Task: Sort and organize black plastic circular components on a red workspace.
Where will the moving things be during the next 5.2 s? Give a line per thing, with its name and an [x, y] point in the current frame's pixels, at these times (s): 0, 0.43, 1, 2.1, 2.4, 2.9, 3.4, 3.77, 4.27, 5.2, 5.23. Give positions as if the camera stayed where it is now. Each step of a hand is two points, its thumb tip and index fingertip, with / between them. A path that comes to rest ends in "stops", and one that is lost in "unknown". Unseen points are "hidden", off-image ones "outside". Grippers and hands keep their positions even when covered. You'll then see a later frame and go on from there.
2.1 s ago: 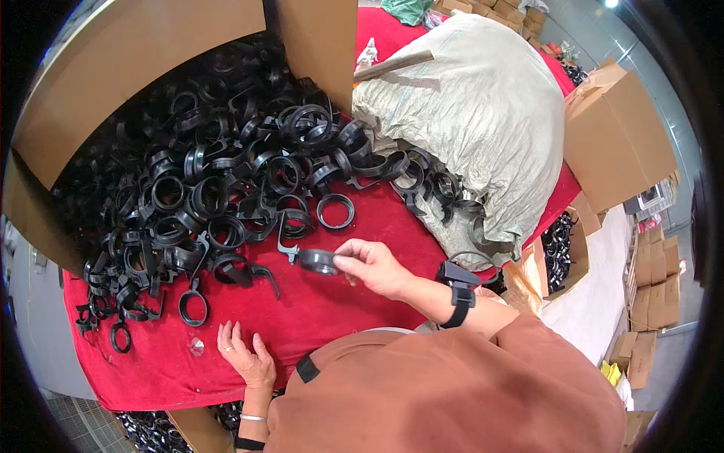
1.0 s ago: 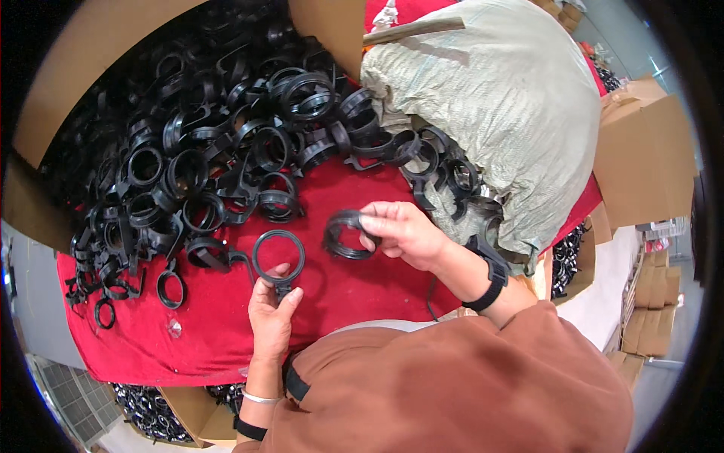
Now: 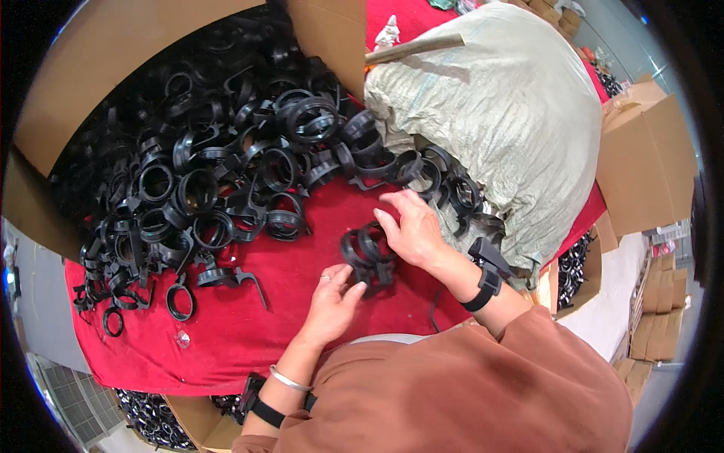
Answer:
black plastic ring with bracket: [359, 250] [376, 256] [407, 265] [407, 265] [407, 265] [407, 265] [407, 265] [407, 265] [407, 265] hidden hidden
black plastic ring with bracket: [377, 242] hidden hidden [427, 242] [427, 242] [427, 242] hidden hidden hidden hidden hidden
black plastic ring with bracket: [285, 220] [295, 222] [345, 262] [327, 270] [336, 258] [355, 273] stops
black plastic ring with bracket: hidden hidden hidden hidden hidden [280, 247] [247, 263] [244, 251] [266, 238] [347, 253] [347, 253]
black plastic ring with bracket: hidden hidden hidden [327, 169] [327, 169] [327, 169] [337, 158] [319, 202] [348, 223] hidden hidden
left hand: [359, 287]/[352, 266] [302, 288]/[291, 275] [311, 277]/[315, 237] [306, 278]/[297, 271] [304, 278]/[297, 273] [335, 297]/[313, 267] [276, 305]/[266, 297] [269, 293]/[250, 275] [275, 295]/[272, 267] [322, 291]/[307, 263] [317, 290]/[299, 262]
right hand: [379, 212]/[387, 199] [305, 224]/[306, 190] [344, 251]/[329, 238] [343, 256]/[340, 266] [352, 251]/[348, 252] [397, 193]/[401, 171] [336, 176]/[325, 165] [353, 216]/[345, 209] [384, 234]/[375, 227] [306, 181]/[299, 168] [302, 186]/[298, 173]

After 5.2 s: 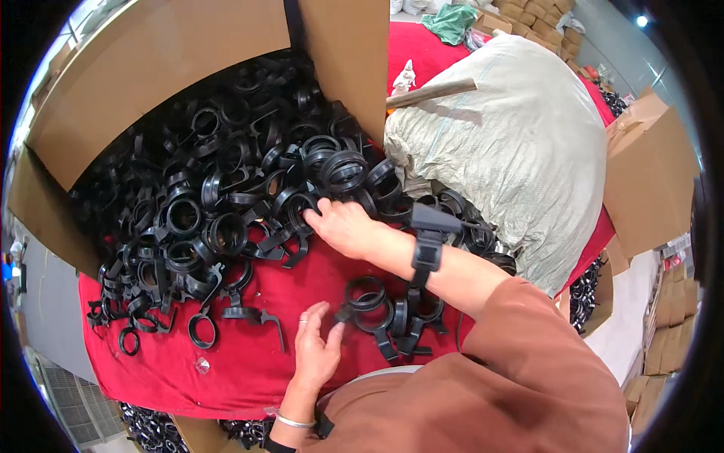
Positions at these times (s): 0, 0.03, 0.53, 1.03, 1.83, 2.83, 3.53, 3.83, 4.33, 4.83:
black plastic ring with bracket: [301, 212] [297, 212] [294, 296] [290, 300] [339, 295] hidden hidden hidden hidden hidden
black plastic ring with bracket: [344, 171] [344, 171] [343, 175] [362, 258] hidden hidden hidden hidden hidden hidden
black plastic ring with bracket: hidden hidden hidden hidden [387, 200] [367, 287] [339, 304] [341, 311] [321, 307] [299, 304]
black plastic ring with bracket: hidden hidden hidden hidden hidden hidden [400, 238] [422, 229] [411, 243] [403, 341]
left hand: [339, 329]/[324, 304] [334, 328]/[317, 303] [320, 326]/[314, 308] [320, 330]/[309, 309] [340, 312]/[312, 288] [340, 304]/[342, 293] [313, 306]/[324, 317] [307, 303]/[323, 325] [285, 306]/[309, 323] [268, 308]/[294, 316]
right hand: [323, 228]/[316, 216] [319, 233]/[315, 220] [344, 184]/[346, 152] [356, 241]/[360, 238] [392, 227]/[393, 211] [385, 257]/[372, 265] [409, 259]/[405, 240] [415, 241]/[422, 234] [426, 212]/[427, 247] [402, 222]/[398, 214]

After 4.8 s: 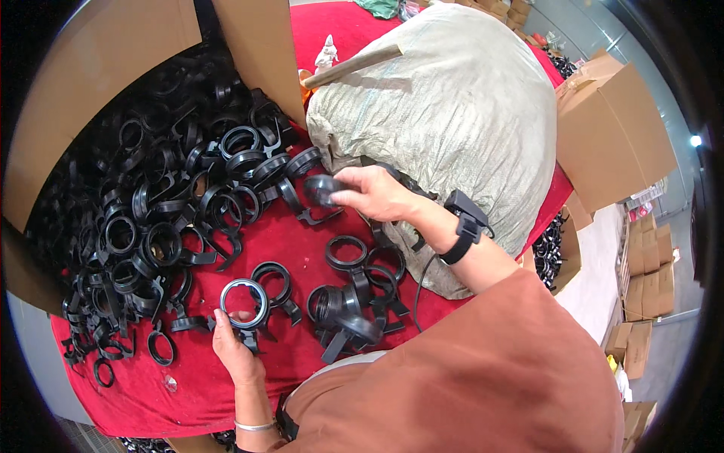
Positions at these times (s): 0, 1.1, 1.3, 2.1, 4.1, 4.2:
black plastic ring with bracket: [243, 304] [259, 308] [259, 310] [249, 319] [251, 322] [244, 321]
black plastic ring with bracket: [325, 190] [296, 256] [296, 256] hidden hidden hidden
black plastic ring with bracket: [290, 195] [283, 203] [293, 210] [257, 250] hidden hidden
left hand: [213, 312]/[240, 316] [230, 314]/[263, 312] [227, 316]/[261, 312] [217, 327]/[246, 333] [228, 330]/[252, 334] [225, 331]/[249, 333]
right hand: [337, 202]/[333, 194] [294, 199]/[294, 207] [314, 190]/[304, 200] [281, 230]/[282, 222] [314, 166]/[307, 175] [316, 166]/[307, 176]

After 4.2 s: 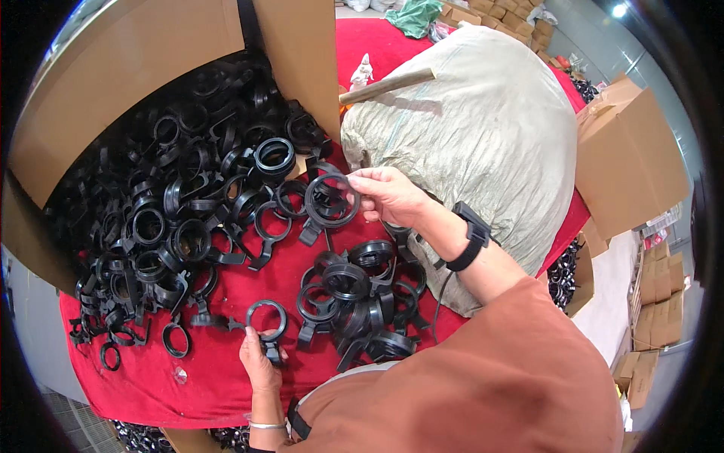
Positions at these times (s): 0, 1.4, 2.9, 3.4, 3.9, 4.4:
black plastic ring with bracket: hidden hidden hidden [388, 220] [377, 270] [377, 286]
black ring with metal band: hidden hidden hidden [413, 256] [403, 299] [411, 306]
left hand: [246, 328]/[269, 333] [371, 337]/[393, 324] [371, 359]/[385, 319] [340, 281]/[305, 229] [335, 300]/[340, 281] [346, 331]/[344, 295]
right hand: [352, 180]/[342, 188] [432, 228]/[441, 216] [402, 206]/[413, 188] [398, 228]/[407, 209] [383, 254]/[376, 247] [381, 274]/[363, 252]

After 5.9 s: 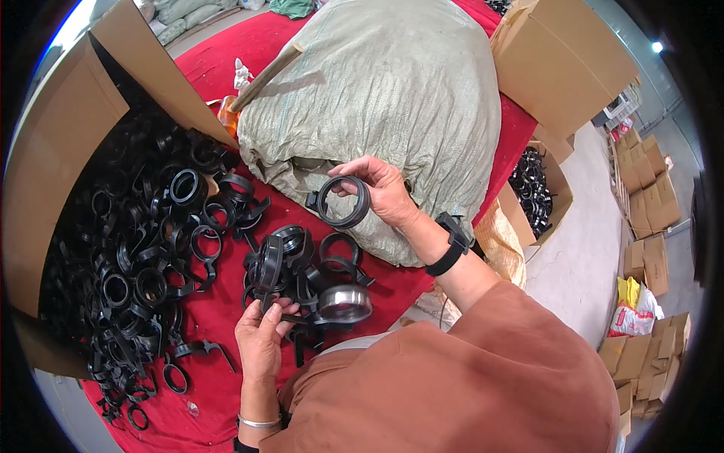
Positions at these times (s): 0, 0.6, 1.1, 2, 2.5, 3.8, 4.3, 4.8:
black plastic ring with bracket: [269, 264] [271, 268] [255, 266] [235, 288] [246, 297] hidden hidden hidden
black plastic ring with bracket: [343, 202] [340, 214] [306, 223] [277, 235] hidden hidden hidden hidden
black plastic ring with bracket: hidden hidden hidden hidden hidden [227, 278] [219, 301] [212, 320]
black plastic ring with bracket: hidden hidden [188, 349] [188, 349] [188, 349] [188, 349] [197, 346] [202, 360]
left hand: [275, 306]/[276, 296] [277, 308]/[276, 297] [266, 310]/[264, 302] [253, 329]/[242, 319] [265, 336]/[249, 322] [219, 361]/[213, 356] [204, 351]/[187, 342] [212, 361]/[206, 350]
right hand: [343, 186]/[342, 174] [342, 198]/[339, 185] [352, 213]/[341, 190] [294, 227]/[294, 208] [240, 290]/[240, 279] [222, 256]/[227, 262] [212, 354]/[210, 337] [191, 347]/[209, 343]

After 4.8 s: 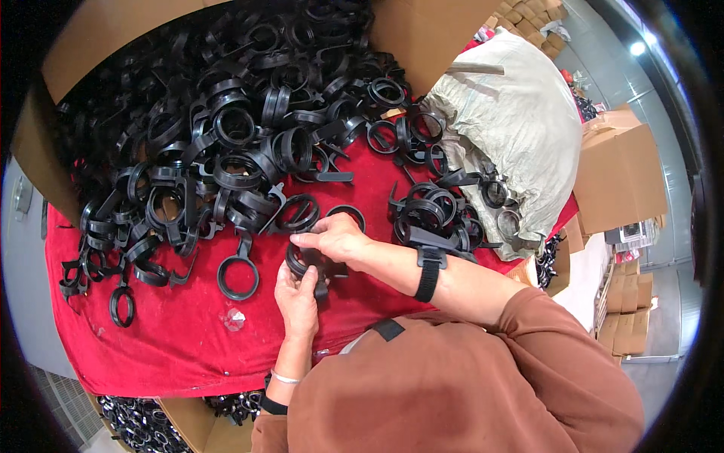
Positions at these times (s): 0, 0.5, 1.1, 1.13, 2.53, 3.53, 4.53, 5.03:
black plastic ring with bracket: [303, 260] [318, 254] [366, 211] [370, 214] hidden hidden hidden hidden
black plastic ring with bracket: hidden [350, 179] [583, 237] [576, 248] hidden hidden hidden hidden
black plastic ring with bracket: hidden hidden hidden hidden hidden [339, 186] [368, 206] hidden
black plastic ring with bracket: hidden hidden hidden hidden hidden [319, 159] [319, 159] [318, 175]
left hand: [312, 266]/[303, 252] [310, 265]/[306, 255] [363, 209]/[343, 186] [365, 211]/[346, 188] [339, 220]/[332, 213] [354, 217]/[347, 205] [379, 243]/[371, 224] [364, 246]/[348, 230]
right hand: [297, 240]/[312, 246] [341, 228]/[344, 213] [564, 243]/[566, 243] [557, 255]/[559, 255] [406, 207]/[404, 190] [356, 178]/[361, 171] [431, 190]/[427, 178] [331, 194]/[327, 189]

